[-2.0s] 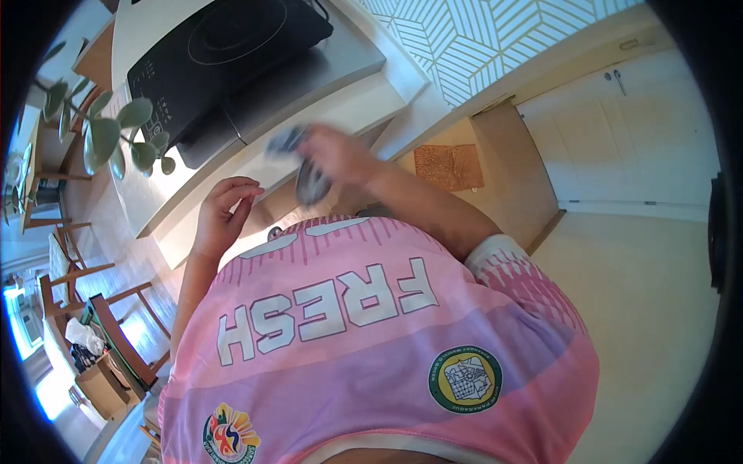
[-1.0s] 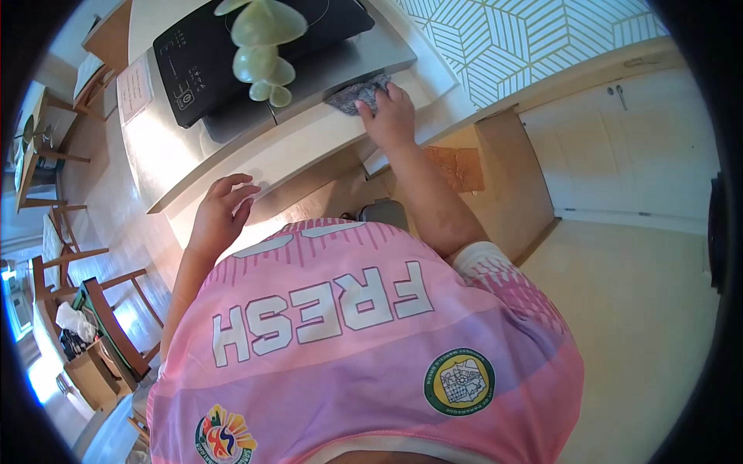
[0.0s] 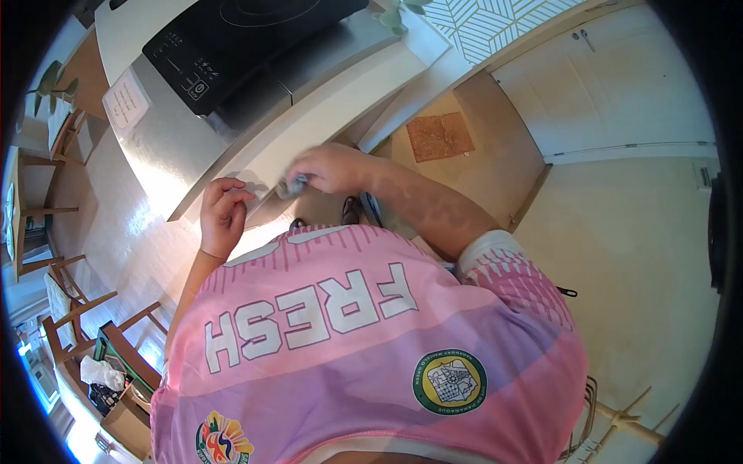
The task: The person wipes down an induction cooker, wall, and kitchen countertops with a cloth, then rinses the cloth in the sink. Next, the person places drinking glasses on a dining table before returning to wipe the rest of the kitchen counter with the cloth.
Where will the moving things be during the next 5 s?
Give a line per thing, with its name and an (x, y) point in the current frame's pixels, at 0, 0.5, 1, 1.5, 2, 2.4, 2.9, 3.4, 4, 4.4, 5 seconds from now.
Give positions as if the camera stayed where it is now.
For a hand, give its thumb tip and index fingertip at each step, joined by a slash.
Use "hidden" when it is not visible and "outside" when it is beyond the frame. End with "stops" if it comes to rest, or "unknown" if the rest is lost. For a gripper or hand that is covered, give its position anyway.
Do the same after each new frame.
grey cleaning cloth: (293, 184) (270, 195) (407, 10) (396, 50) (417, 11) outside (170, 83) outside (202, 37) (169, 114) (179, 64)
left hand: (239, 203)/(248, 197) (240, 200)/(246, 192) (246, 202)/(256, 195) (242, 145)/(243, 128) (180, 92)/(205, 88) (213, 103)/(223, 93) (229, 121)/(224, 97) (227, 106)/(217, 101) (220, 110)/(203, 106) (222, 119)/(210, 106) (217, 110)/(209, 109)
right hand: (306, 185)/(291, 181) (305, 194)/(286, 195) (414, 26)/(407, 9) (404, 67)/(400, 59) (421, 4)/outside outside (176, 117)/(168, 106) outside (163, 44)/(153, 43) (202, 126)/(181, 132) (138, 72)/(138, 74)

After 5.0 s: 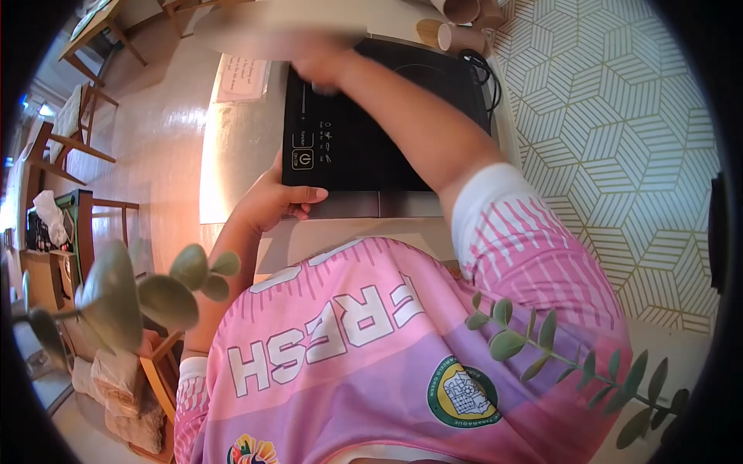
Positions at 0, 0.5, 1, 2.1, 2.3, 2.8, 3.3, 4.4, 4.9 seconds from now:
grey cleaning cloth: (323, 86) (427, 68) (356, 131) (482, 147) (466, 139) (423, 152) (321, 154) (456, 86) (505, 114)
left hand: (322, 193)/(314, 174) (319, 195)/(311, 161) (323, 198)/(315, 165) (325, 195)/(317, 173) (327, 196)/(317, 175) (317, 195)/(316, 174) (317, 194)/(317, 186) (322, 196)/(319, 160) (394, 129)/(388, 57)
right hand: (284, 55)/(282, 53) (419, 71)/(411, 57) (352, 173)/(343, 147) (474, 166)/(477, 146) (450, 165)/(457, 146) (417, 194)/(415, 169) (321, 205)/(313, 175) (450, 56)/(455, 55) (537, 111)/(521, 91)

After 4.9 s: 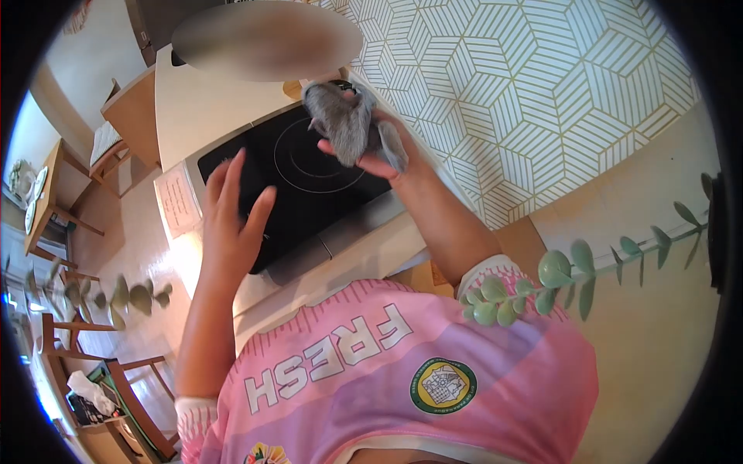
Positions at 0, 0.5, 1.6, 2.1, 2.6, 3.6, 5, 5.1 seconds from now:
grey cleaning cloth: (348, 122) (369, 213) (494, 103) (640, 65) (482, 169) outside (372, 12) (372, 40)
left hand: (270, 195)/(240, 154) (412, 156)/(399, 145) (410, 239)/(424, 212) (360, 224)/(359, 197) (362, 214)/(351, 203) (295, 217)/(292, 175) (237, 227)/(227, 220) (237, 228)/(228, 218)
right hand: (370, 100)/(346, 97) (421, 197)/(407, 195) (514, 120)/(510, 88) (638, 65)/(649, 44) (472, 168)/(470, 140) outside (343, 18)/(339, 7) (346, 44)/(344, 35)

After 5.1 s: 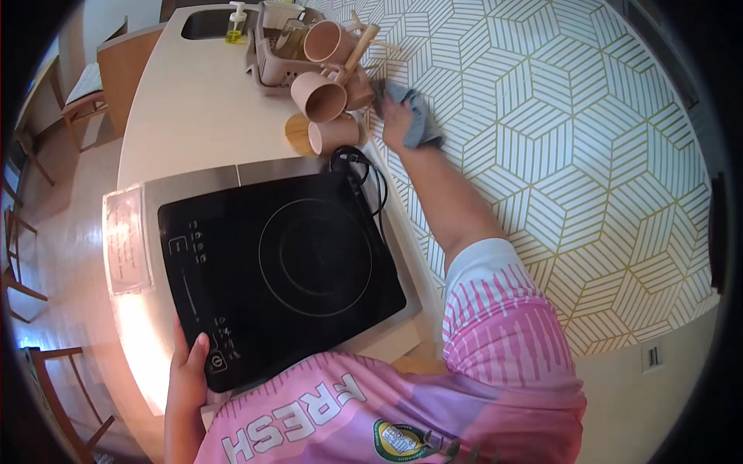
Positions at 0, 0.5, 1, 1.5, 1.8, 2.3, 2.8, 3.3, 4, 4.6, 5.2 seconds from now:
grey cleaning cloth: (410, 114) (404, 162) (395, 145) (383, 143) (399, 179) (426, 265) (453, 363) (406, 198) (391, 170) (456, 333) (527, 206)
right hand: (380, 105)/(381, 92) (391, 159)/(394, 149) (369, 154)/(369, 143) (365, 157)/(367, 144) (380, 186)/(383, 177) (410, 270)/(411, 254) (438, 365)/(439, 366) (398, 190)/(406, 186) (374, 161)/(382, 153) (451, 325)/(455, 314) (508, 190)/(513, 169)

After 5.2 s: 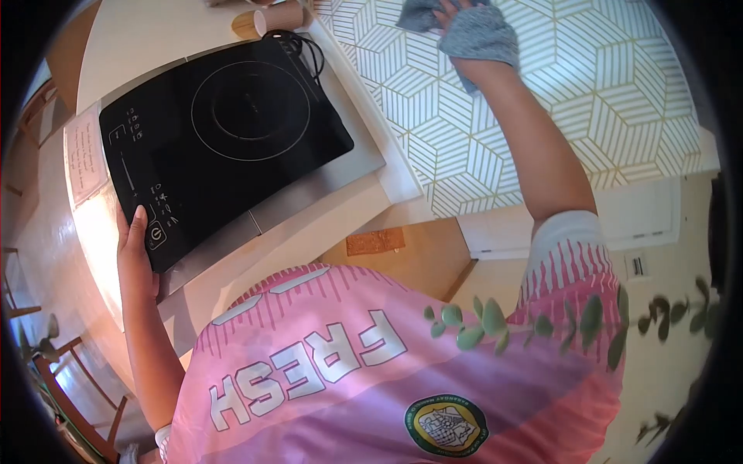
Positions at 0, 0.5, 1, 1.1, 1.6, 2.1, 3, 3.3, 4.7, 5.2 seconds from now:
grey cleaning cloth: (470, 32) outside (381, 62) (412, 116) (422, 234) (404, 267) (570, 115) hidden (586, 52) (345, 12)
left hand: (142, 209)/(136, 191) (135, 210)/(128, 198) (139, 207)/(134, 192) (139, 207)/(134, 190) (124, 228)/(94, 192) (362, 265)/(366, 252) (594, 116)/(593, 83) unknown
right hand: (445, 16)/(450, 4) outside (360, 64)/(368, 61) (391, 117)/(395, 109) (420, 241)/(420, 228) (423, 220)/(413, 213) (527, 208)/(525, 202) unknown

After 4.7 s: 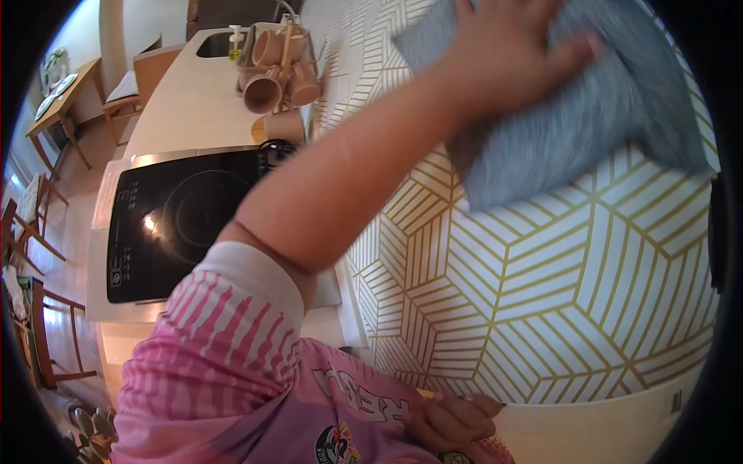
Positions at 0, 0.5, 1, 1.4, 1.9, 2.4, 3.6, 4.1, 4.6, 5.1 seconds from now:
grey cleaning cloth: (563, 110) (341, 125) (318, 139) (328, 182) (350, 310) (344, 327) (108, 370) (67, 331) (40, 259) (87, 155)
left hand: (559, 32)/outside (331, 111)/(319, 98) (319, 127)/(313, 121) (325, 158)/(329, 158) (356, 273)/(382, 273) (351, 347)/(347, 314) (97, 363)/(95, 344) (57, 324)/(59, 316) (32, 269)/(35, 248) (99, 175)/(110, 167)
right hand: (410, 421)/(410, 422) (403, 404)/(402, 405) (409, 403)/(408, 404) (415, 398)/(408, 395) (420, 391)/(406, 396) (371, 399)/(365, 406) (149, 404)/(136, 382) (63, 340)/(72, 337) (46, 253)/(44, 250) (79, 161)/(100, 134)

